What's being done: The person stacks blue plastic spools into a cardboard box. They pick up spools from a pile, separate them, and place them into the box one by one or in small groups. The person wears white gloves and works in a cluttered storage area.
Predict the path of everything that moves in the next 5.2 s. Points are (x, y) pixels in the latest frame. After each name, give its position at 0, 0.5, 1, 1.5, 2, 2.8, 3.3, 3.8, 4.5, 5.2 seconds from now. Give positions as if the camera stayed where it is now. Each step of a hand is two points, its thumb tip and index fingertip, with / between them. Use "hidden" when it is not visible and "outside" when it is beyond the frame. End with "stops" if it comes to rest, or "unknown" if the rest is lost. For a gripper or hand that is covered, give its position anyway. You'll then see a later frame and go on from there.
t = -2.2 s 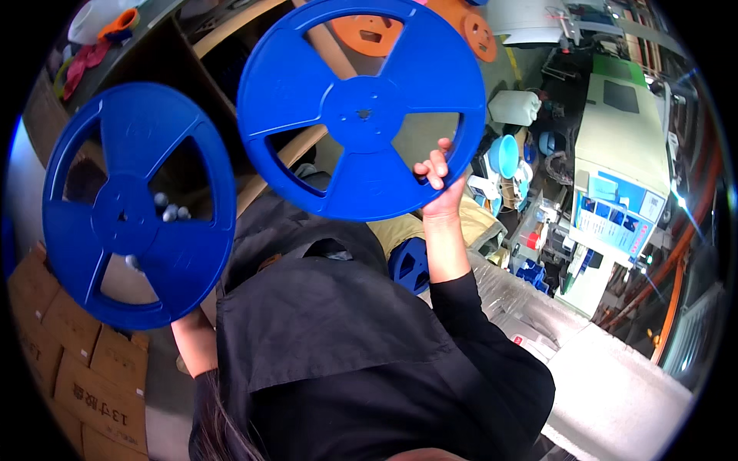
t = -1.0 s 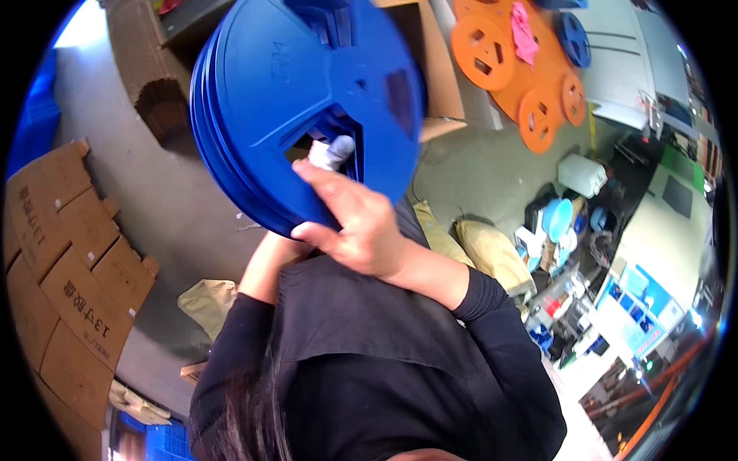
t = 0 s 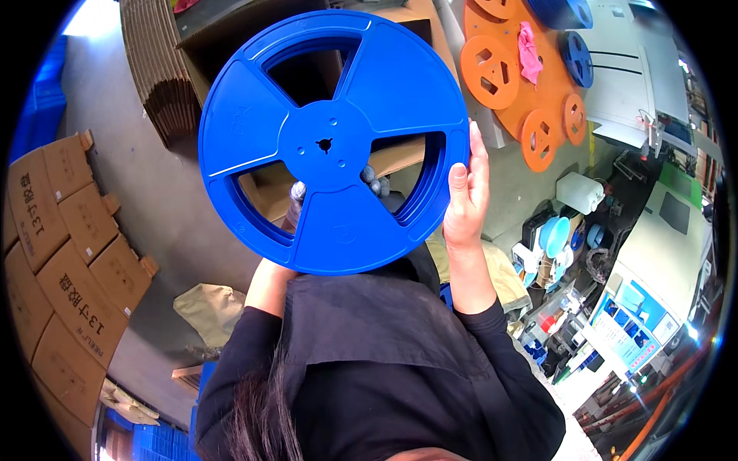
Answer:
blue plastic spools: hidden hidden (270, 150) (274, 122) (268, 123) (268, 123) (268, 123) (268, 123) hidden hidden
blue plastic spool: (325, 145) (319, 146) (280, 143) (285, 119) (280, 119) (280, 119) (280, 119) (280, 119) hidden hidden
blue plastic spool: hidden hidden hidden hidden hidden hidden hidden (382, 84) (447, 123) (434, 151)
stack of blue plastic spools: hidden hidden (349, 48) (349, 48) (344, 51) (347, 55) (350, 56) (398, 54) (503, 146) (515, 187)
left hand: (300, 179)/(365, 160) (297, 181)/(352, 156) (283, 160)/(280, 156) (265, 140)/(271, 139) (274, 161)/(272, 160) (306, 187)/(300, 189) (309, 192)/(304, 188) (316, 180)/(311, 172) (317, 118)/(315, 97) (404, 169)/(460, 126)
right hand: (461, 162)/(471, 126) (442, 148)/(443, 121) (402, 171)/(401, 159) (371, 66)/(385, 59) (345, 59)/(348, 60) (346, 49)/(347, 45) (359, 65)/(359, 62) (422, 92)/(421, 82) (515, 198)/(510, 183) (511, 210)/(503, 190)

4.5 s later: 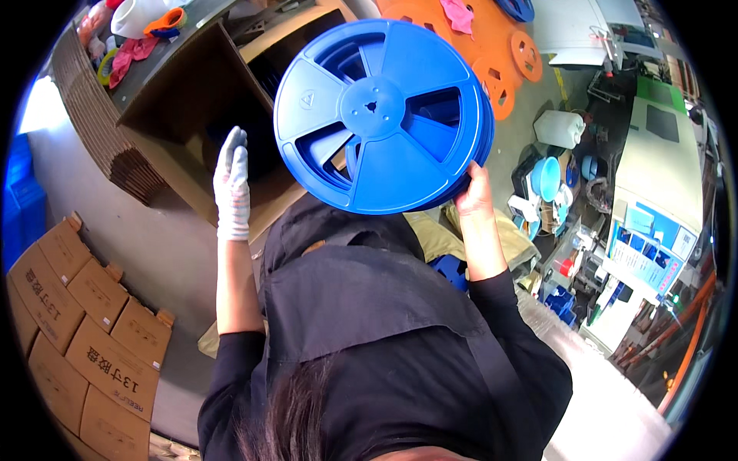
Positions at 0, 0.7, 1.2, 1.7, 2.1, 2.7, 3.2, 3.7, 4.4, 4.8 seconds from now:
blue plastic spool: (372, 107) (353, 142) (303, 115) (188, 155) (212, 166) (218, 160) (130, 203) (141, 198) (144, 192) (284, 136)
blue plastic spool: hidden hidden (407, 133) (399, 114) (396, 114) (386, 112) (374, 126) (373, 109) (377, 123) (344, 130)
stack of blue plastic spools: (386, 118) (387, 160) (421, 155) (386, 143) (361, 149) (348, 144) (359, 137) (355, 133) (347, 146) (318, 158)
left hand: (243, 149)/(237, 130) (327, 169)/(357, 111) (286, 147)/(290, 89) (168, 191)/(220, 148) (189, 196)/(243, 164) (191, 196)/(250, 164) (138, 249)/(155, 184) (147, 235)/(162, 183) (157, 222)/(166, 182) (285, 178)/(270, 125)
right hand: (464, 159)/(457, 144) (459, 173)/(449, 155) (460, 164)/(450, 148) (466, 168)/(458, 155) (461, 164)/(455, 152) (457, 166)/(450, 149) (460, 173)/(454, 149) (458, 162)/(451, 141) (466, 171)/(457, 147) (444, 162)/(434, 139)

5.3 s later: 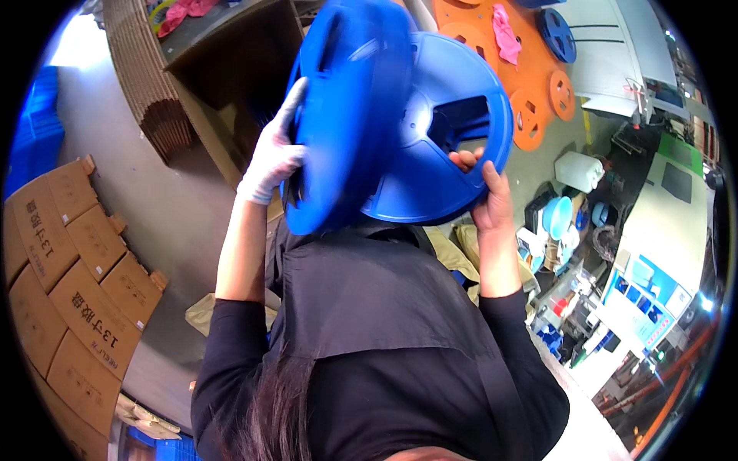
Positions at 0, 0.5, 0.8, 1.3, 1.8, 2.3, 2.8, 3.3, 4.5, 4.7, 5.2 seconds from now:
blue plastic spool: (323, 115) hidden hidden hidden hidden hidden (315, 117) hidden hidden (247, 157) (266, 150)
blue plastic spool: (357, 115) (235, 122) (240, 103) (169, 153) (167, 166) (185, 158) (339, 111) hidden hidden (261, 150) (276, 151)
blue plastic spool: (415, 124) (428, 128) (425, 126) (442, 125) (419, 97) (435, 105) (362, 106) (292, 127) (279, 141) (274, 140) (286, 149)
blue plastic spool: hidden hidden hidden hidden hidden hidden hidden (445, 130) (419, 137) (417, 126) (415, 115)
stack of blue plastic spools: (421, 133) (434, 139) (431, 138) (442, 131) (424, 105) (436, 111) (386, 104) (453, 134) (429, 140) (428, 130) (422, 115)
left hand: (327, 146)/(318, 89) (223, 161)/(280, 132) (228, 137)/(285, 106) (167, 197)/(205, 149) (168, 208)/(198, 159) (186, 197)/(221, 154) (349, 144)/(349, 131) (286, 166)/(327, 137) (259, 162)/(281, 143) (268, 163)/(264, 154) (248, 153)/(257, 151)
right hand: (488, 163)/(476, 151) (498, 166)/(487, 161) (499, 164)/(487, 159) (518, 195)/(507, 180) (512, 169)/(500, 153) (514, 185)/(506, 170) (363, 216)/(368, 176) (466, 183)/(458, 166) (487, 137)/(474, 132) (477, 135)/(470, 129) (481, 135)/(473, 125)

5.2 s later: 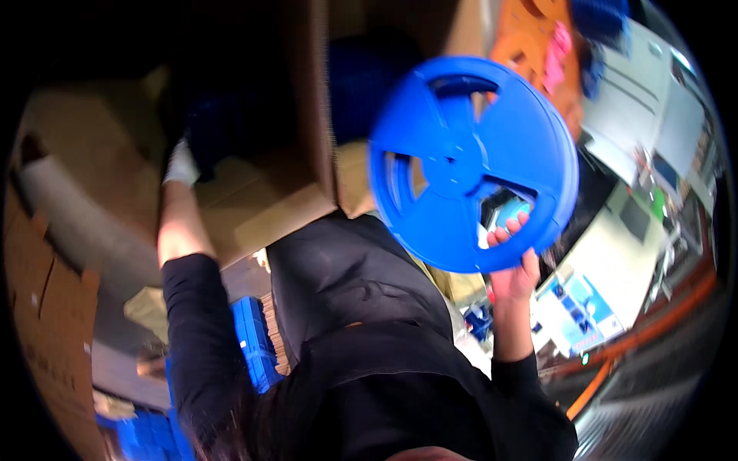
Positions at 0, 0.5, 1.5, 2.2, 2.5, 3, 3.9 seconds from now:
blue plastic spool: (205, 136) (188, 105) hidden hidden hidden hidden hidden
blue plastic spool: (451, 160) (460, 182) (466, 261) (286, 347) (298, 342) (122, 382) (296, 256)
stack of blue plastic spools: (461, 164) (452, 182) (537, 268) (488, 255) (490, 242) (499, 231) (529, 326)
left hand: (181, 139)/(193, 134) (186, 146)/(192, 138) (445, 282)/(373, 187) (264, 402)/(351, 292) (265, 400)/(353, 282) (164, 430)/(169, 351) (341, 315)/(346, 254)
right hand: (535, 240)/(523, 209) (532, 249)/(522, 223) (514, 353)/(498, 303) (544, 303)/(522, 272) (561, 306)/(541, 278) (549, 300)/(548, 288) (536, 394)/(516, 359)

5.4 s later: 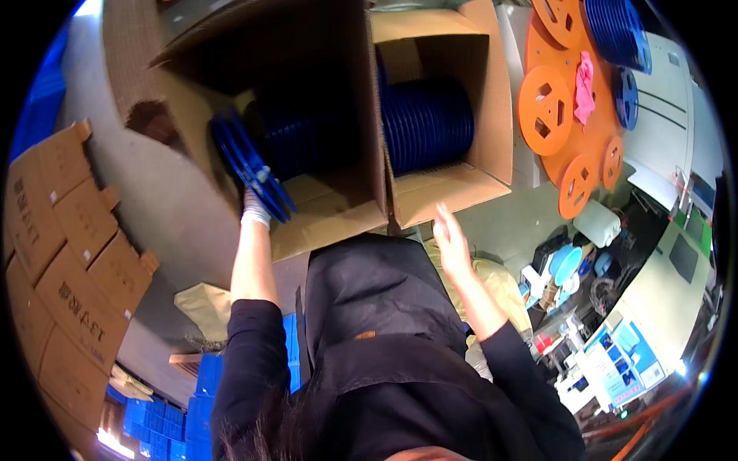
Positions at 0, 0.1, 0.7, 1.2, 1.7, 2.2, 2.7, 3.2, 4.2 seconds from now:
blue plastic spool: (244, 168) (251, 156) (251, 139) (251, 139) (251, 139) hidden hidden hidden hidden
stack of blue plastic spools: (258, 163) (264, 152) (265, 137) (265, 137) (265, 137) hidden hidden hidden hidden
blue plastic spool: hidden hidden hidden hidden (421, 136) (478, 259) (467, 258) (469, 265) (457, 255)
stack of blue plastic spools: hidden (384, 75) (363, 83) (396, 100) (450, 136) (499, 283) (488, 295) (487, 307) (543, 333)
left hand: (268, 170)/(263, 164) (265, 158)/(265, 153) (268, 204)/(264, 198) (322, 225)/(313, 218) (323, 231)/(319, 216) (312, 182)/(357, 144) (375, 150)/(389, 140) (371, 115)/(394, 125) (398, 257)/(451, 216)
right hand: (434, 223)/(439, 204) (432, 177)/(436, 161) (354, 74)/(373, 59) (362, 65)/(365, 62) (467, 161)/(469, 143) (548, 299)/(529, 264) (581, 292)/(547, 243) (574, 307)/(555, 270) (564, 321)/(548, 287)

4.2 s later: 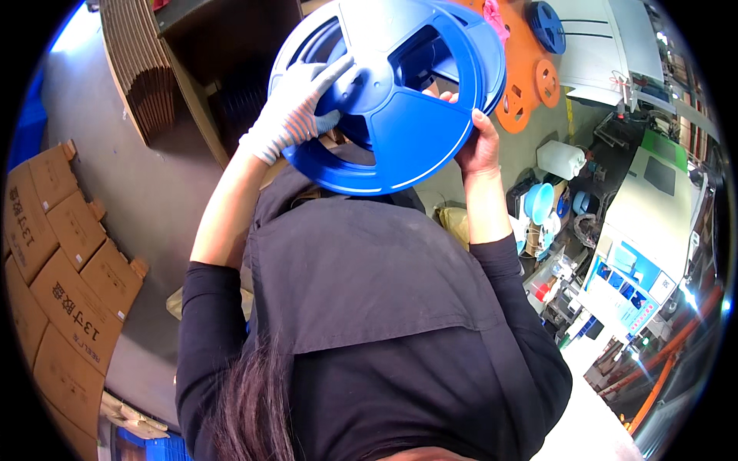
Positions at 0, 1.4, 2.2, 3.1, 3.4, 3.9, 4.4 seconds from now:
blue plastic spool: (360, 81) (221, 87) (150, 133) hidden hidden hidden hidden
blue plastic spool: (421, 75) (407, 68) (401, 54) (249, 84) (213, 98) (213, 94) (170, 128)
stack of blue plastic spools: (427, 78) (417, 72) (404, 63) (410, 78) (419, 93) (413, 98) (415, 69)
left hand: (328, 109)/(347, 58) (209, 128)/(262, 90) (149, 174)/(180, 123) (233, 117)/(282, 99) (204, 137)/(254, 111) (204, 129)/(259, 96) (172, 168)/(214, 112)
right hand: (479, 114)/(452, 97) (489, 142)/(481, 122) (491, 137)/(481, 119) (422, 141)/(413, 121) (439, 121)/(432, 107) (471, 116)/(457, 104) (510, 142)/(490, 115)

